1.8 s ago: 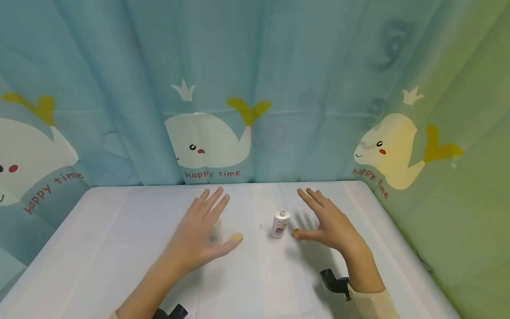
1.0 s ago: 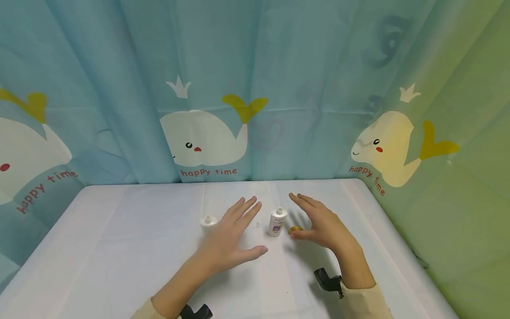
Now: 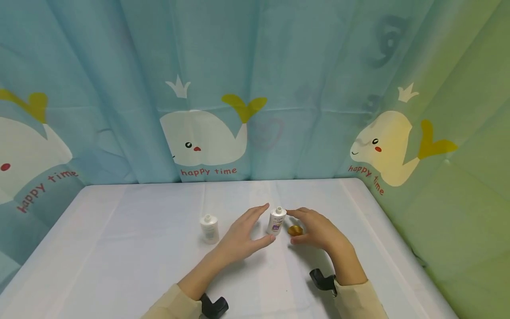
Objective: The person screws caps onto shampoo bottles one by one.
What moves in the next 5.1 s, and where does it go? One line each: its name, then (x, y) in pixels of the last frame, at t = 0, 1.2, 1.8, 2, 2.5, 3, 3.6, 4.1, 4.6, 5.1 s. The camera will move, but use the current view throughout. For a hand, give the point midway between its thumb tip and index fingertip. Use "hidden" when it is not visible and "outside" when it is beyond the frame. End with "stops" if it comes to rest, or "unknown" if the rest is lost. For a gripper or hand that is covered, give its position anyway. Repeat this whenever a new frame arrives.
small white shampoo bottle: (277, 222) (276, 221) (277, 223) (276, 224) (267, 229) (260, 228) stops
gold bottle cap: (296, 230) (295, 231) (292, 225) (292, 222) (286, 214) (276, 213) (270, 216) stops
left hand: (272, 221) (278, 221) (279, 223) (277, 224) (268, 229) (262, 228) (264, 231) (263, 229) stops
right hand: (289, 227) (293, 236) (292, 227) (290, 225) (284, 216) (277, 215) (273, 219) stops

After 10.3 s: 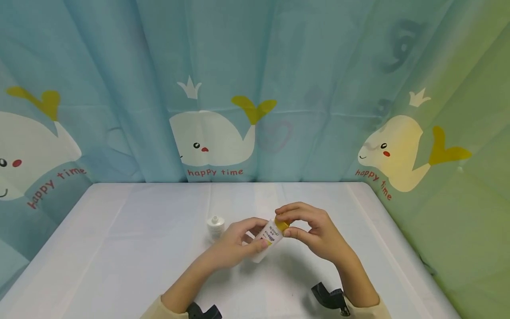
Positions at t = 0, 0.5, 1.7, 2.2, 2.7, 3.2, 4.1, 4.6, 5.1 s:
small white shampoo bottle: (267, 238) (266, 234) (264, 232) (264, 231) (269, 223) (279, 223) (283, 227) stops
gold bottle cap: (282, 223) (281, 223) (283, 221) (281, 217) (272, 205) (284, 206) (287, 212) stops
left hand: (272, 235) (271, 234) (269, 231) (269, 230) (269, 218) (279, 216) (283, 219) (282, 219) (272, 224)
right hand: (281, 229) (279, 228) (278, 223) (278, 218) (278, 221) (286, 217) (290, 218) (291, 219) (296, 206)

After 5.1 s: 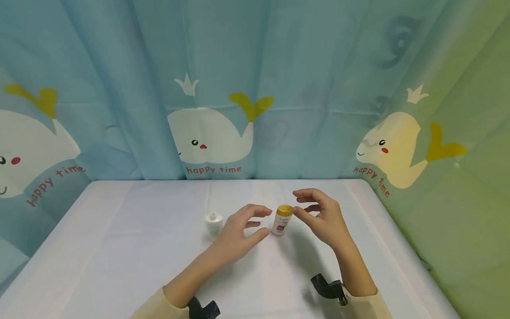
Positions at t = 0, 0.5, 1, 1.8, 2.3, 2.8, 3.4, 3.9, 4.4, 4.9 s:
small white shampoo bottle: (214, 224) (214, 224) (214, 224) (214, 224) (214, 226) (215, 227) (218, 217) (224, 222) stops
gold bottle cap: (235, 234) (235, 234) (235, 234) (235, 234) (235, 234) (238, 241) (241, 220) (248, 204) (244, 208) (243, 212)
left hand: (270, 221) (226, 206) (209, 201) (217, 220) (217, 227) (218, 228) (220, 219) (228, 222) stops
right hand: (293, 203) (270, 209) (244, 214) (228, 234) (230, 240) (234, 246) (241, 219) (248, 204) (243, 208) (243, 212)

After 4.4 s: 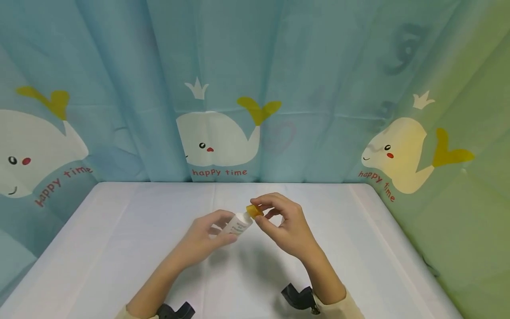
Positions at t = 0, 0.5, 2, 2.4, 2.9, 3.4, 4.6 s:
right hand: (252, 211) (251, 216) (249, 215) (249, 217) stops

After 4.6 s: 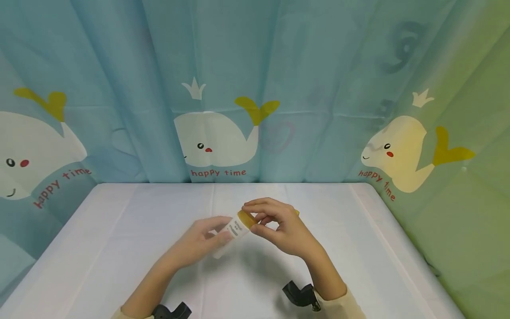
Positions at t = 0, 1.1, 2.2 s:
small white shampoo bottle: (232, 233) (233, 235) (226, 223)
gold bottle cap: (247, 219) (248, 223) (230, 208)
left hand: (235, 230) (239, 238) (228, 221)
right hand: (246, 221) (243, 224) (236, 217)

